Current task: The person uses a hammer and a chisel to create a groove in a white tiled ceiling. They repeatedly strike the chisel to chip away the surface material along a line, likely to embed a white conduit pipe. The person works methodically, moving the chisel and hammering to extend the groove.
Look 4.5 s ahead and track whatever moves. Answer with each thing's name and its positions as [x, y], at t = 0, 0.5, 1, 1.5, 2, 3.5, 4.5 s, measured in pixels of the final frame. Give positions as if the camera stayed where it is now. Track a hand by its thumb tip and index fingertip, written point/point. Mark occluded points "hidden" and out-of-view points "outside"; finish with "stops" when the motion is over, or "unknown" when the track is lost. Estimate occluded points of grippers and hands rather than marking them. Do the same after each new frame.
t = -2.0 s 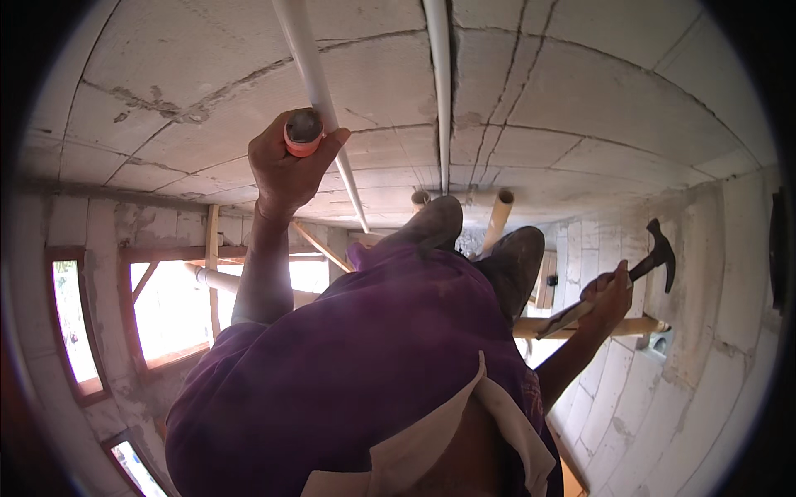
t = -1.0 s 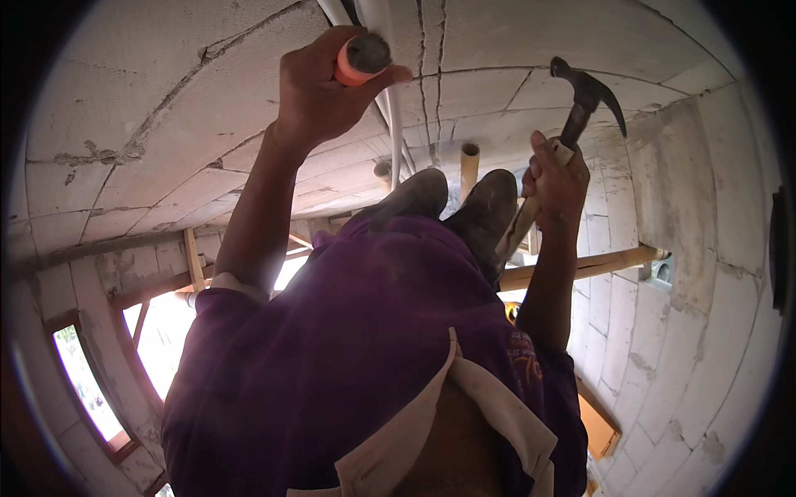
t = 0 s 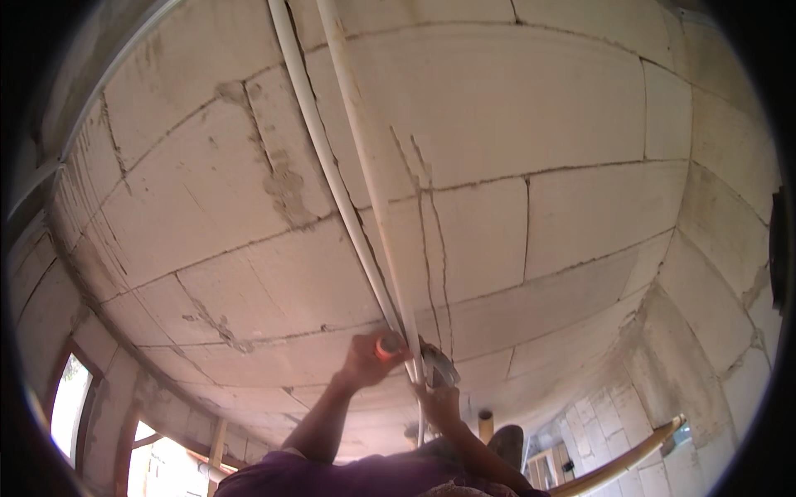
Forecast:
claw hammer: [433, 376] [445, 378] [437, 381] [468, 370] [468, 369] [428, 393] [428, 383]
chisel with orange handle: [388, 347] [364, 307] [361, 308] [354, 309] [345, 300] [344, 314] [349, 318]
long white conduit pipe: [388, 242] [392, 213] [378, 211] [422, 268] [446, 342] [361, 351] [344, 245]
left hand: [409, 353]/[399, 343] [385, 309]/[372, 309] [385, 312]/[372, 313] [382, 313]/[370, 313] [376, 307]/[366, 304] [378, 313]/[368, 311] [376, 319]/[360, 305]
right hand: [412, 386]/[424, 378] [424, 384]/[432, 381] [414, 390]/[422, 387] [442, 374]/[452, 373] [441, 368]/[452, 369] [401, 407]/[403, 403] [406, 394]/[412, 395]

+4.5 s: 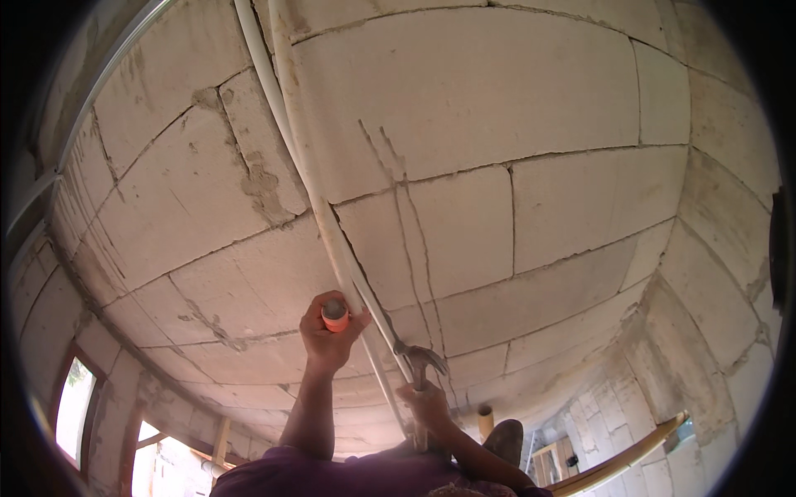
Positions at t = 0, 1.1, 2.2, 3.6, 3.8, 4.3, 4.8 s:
claw hammer: [420, 379] [547, 425] [540, 434] [546, 438] [542, 438] [545, 439] [539, 437]
chisel with orange handle: [335, 314] [217, 315] [269, 316] [248, 320] [254, 321] [245, 318] [257, 330]
long white conduit pipe: [331, 242] [252, 361] [312, 357] [289, 365] [291, 364] [283, 364] [290, 365]
left hand: [361, 315]/[345, 301] [246, 316]/[231, 307] [296, 302]/[278, 284] [278, 319]/[258, 311] [279, 317]/[262, 312] [270, 316]/[255, 315] [283, 330]/[267, 325]
right hand: [398, 390]/[405, 391] [536, 418]/[533, 425] [532, 421]/[532, 428] [538, 425]/[538, 431] [535, 423]/[535, 430] [538, 425]/[538, 432] [531, 425]/[533, 430]

